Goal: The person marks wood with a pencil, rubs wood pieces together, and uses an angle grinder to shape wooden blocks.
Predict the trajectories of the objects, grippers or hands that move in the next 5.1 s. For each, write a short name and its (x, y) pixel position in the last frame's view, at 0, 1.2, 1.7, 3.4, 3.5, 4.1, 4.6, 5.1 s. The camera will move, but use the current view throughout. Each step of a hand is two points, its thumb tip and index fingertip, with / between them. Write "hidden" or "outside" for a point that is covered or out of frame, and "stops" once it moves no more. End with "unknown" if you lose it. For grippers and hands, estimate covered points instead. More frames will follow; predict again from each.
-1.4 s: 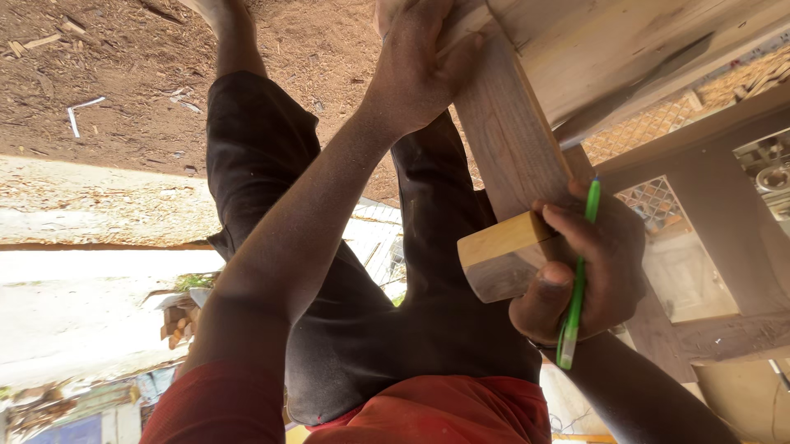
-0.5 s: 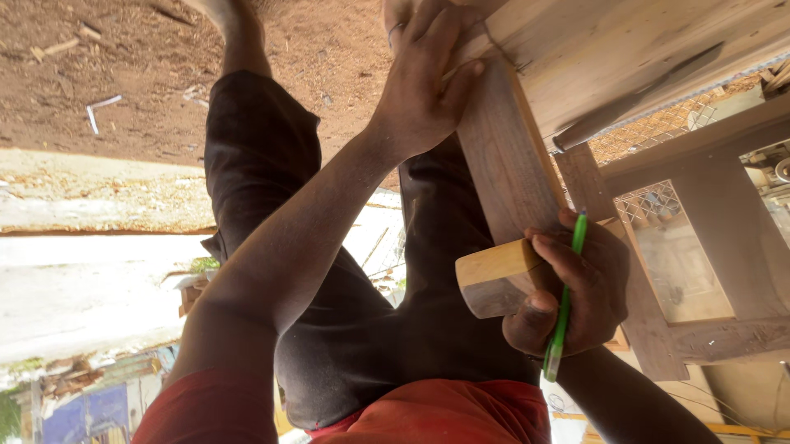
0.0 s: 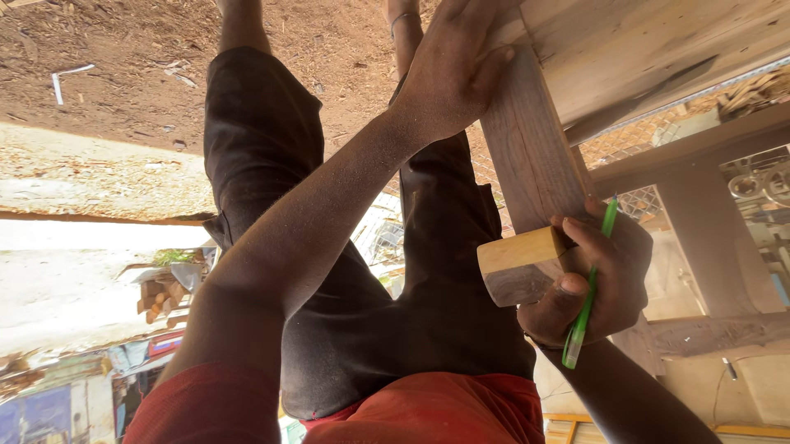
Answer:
green pen: (591, 282) (569, 295) (572, 285) (583, 292) (596, 297) (622, 325) (607, 328) (597, 328)
small wooden block: (506, 31) (515, 26) hidden hidden hidden (472, 44) (488, 42) (495, 39)
left hand: (508, 54)/outside (508, 45)/(507, 13) (509, 32)/(514, 21) (505, 39)/(503, 26) unknown
right hand: (579, 273)/(572, 220) (555, 290)/(560, 225) (556, 281)/(564, 223) (565, 283)/(570, 224) (570, 285)/(575, 232) (599, 310)/(615, 271) (584, 314)/(589, 267) (574, 310)/(579, 259)

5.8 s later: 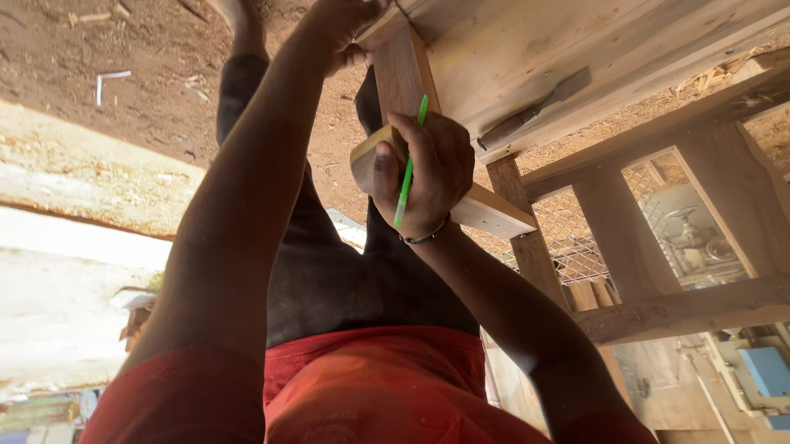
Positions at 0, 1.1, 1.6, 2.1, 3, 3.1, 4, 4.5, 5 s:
green pen: (411, 160) (388, 105) outside outside outside outside outside outside outside
left hand: (384, 3)/(382, 14) outside/(398, 41) outside/(370, 15) outside outside outside/(398, 1) outside stops
right hand: (381, 141)/(395, 114) (362, 95)/(382, 74) outside outside outside outside outside outside outside

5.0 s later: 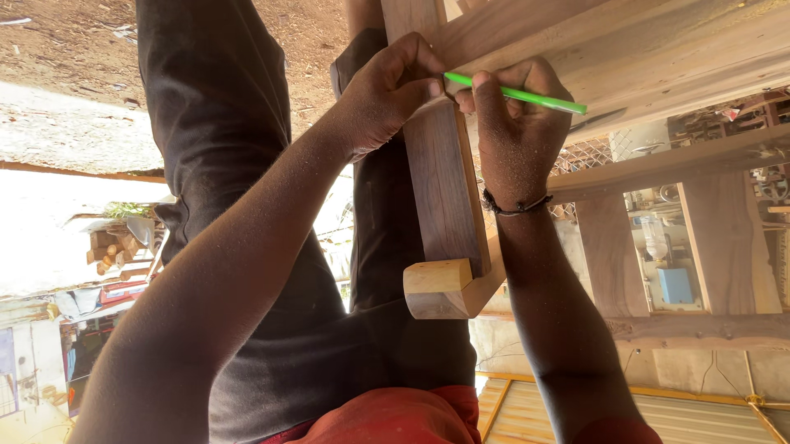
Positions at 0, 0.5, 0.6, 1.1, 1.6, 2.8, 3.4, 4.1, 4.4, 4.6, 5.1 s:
green pen: (515, 94) (522, 107) (525, 108) (510, 102) (556, 263) (539, 348) (504, 366) (396, 345) (375, 347) (372, 389) outside
small wooden block: (430, 104) (430, 103) (431, 103) (429, 101) (431, 103) (439, 121) outside outside outside outside outside
left hand: (442, 86)/(441, 81) (444, 85)/(441, 81) (443, 85)/(440, 81) (441, 85)/(439, 79) (442, 86)/(439, 83) (434, 134)/(443, 116) outside outside outside outside outside
right hand: (482, 72)/(490, 87) (487, 85)/(497, 99) (488, 88)/(499, 100) (479, 78)/(485, 90) (540, 245)/(519, 224) (544, 342)/(532, 294) (514, 372)/(526, 365) (401, 347)/(402, 337) (374, 352)/(378, 336) (375, 397)/(372, 382) outside

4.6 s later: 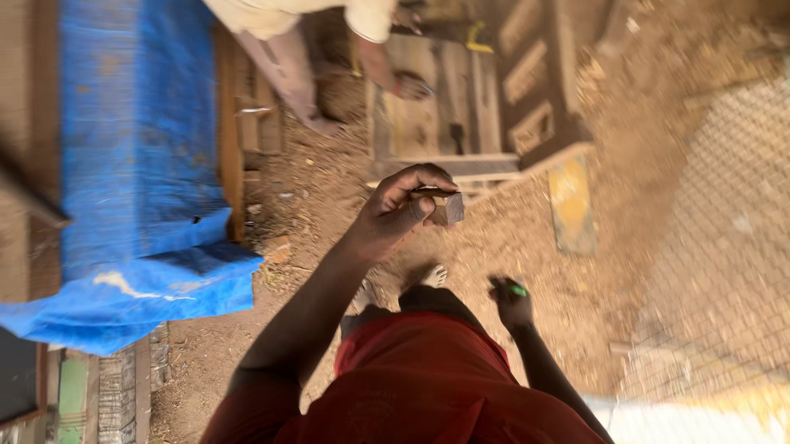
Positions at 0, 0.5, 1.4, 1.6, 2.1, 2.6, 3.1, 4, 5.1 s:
green pen: (516, 290) outside outside outside outside outside outside outside outside
small wooden block: (443, 207) (697, 277) outside outside outside outside outside outside outside
left hand: (432, 202)/(451, 190) (738, 265)/(727, 270) outside outside outside outside outside outside outside
right hand: (496, 273)/(490, 272) (775, 337)/(773, 331) outside outside outside outside outside outside outside

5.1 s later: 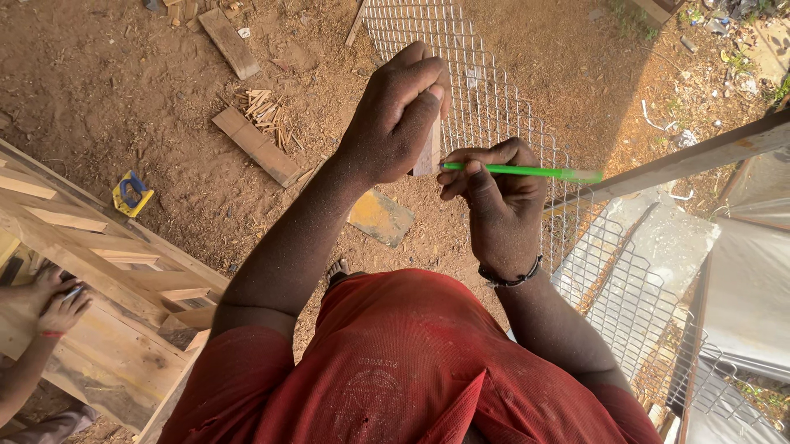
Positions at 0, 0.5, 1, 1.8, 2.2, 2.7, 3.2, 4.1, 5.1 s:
green pen: (521, 170) (520, 172) (530, 172) (535, 161) (540, 150) (544, 136) (485, 145) (391, 135) outside
small wooden block: (428, 146) (436, 142) (448, 130) (449, 142) (451, 150) (444, 174) (381, 197) (204, 133) hidden
left hand: (438, 90)/(430, 113) (454, 87)/(441, 86) (455, 76)/(435, 99) (462, 82)/(435, 104) (464, 92)/(438, 114) (454, 113)/(425, 136) (372, 144)/(360, 169) (190, 106)/(218, 118) outside
right hand: (476, 159)/(480, 162) (476, 161)/(480, 165) (490, 156)/(495, 160) (492, 142)/(497, 146) (498, 136)/(501, 142) (494, 130)/(500, 132) (428, 153)/(429, 154) (355, 135)/(368, 141) outside

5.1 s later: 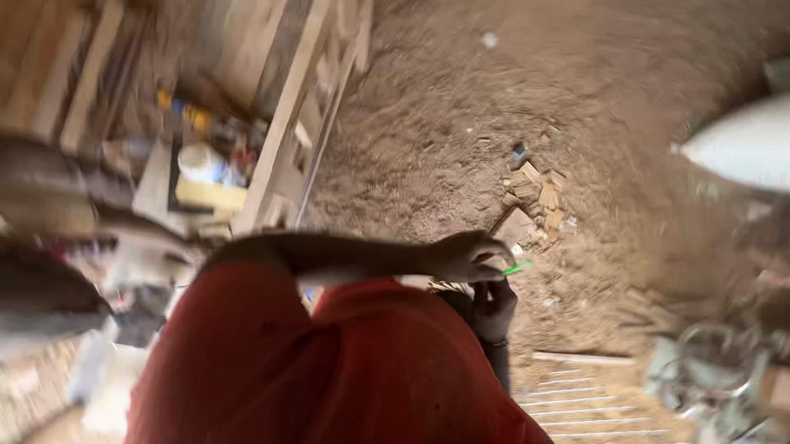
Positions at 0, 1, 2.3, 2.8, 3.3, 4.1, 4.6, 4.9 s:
green pen: (516, 268) (295, 34) (305, 41) stops
yellow angle grinder: (197, 117) (197, 117) (210, 113) outside outside outside outside outside
left hand: (497, 281)/(506, 261) (307, 20)/(302, 25) (216, 104)/(213, 105) outside unknown
right hand: (484, 280)/(482, 277) outside outside outside outside outside outside outside

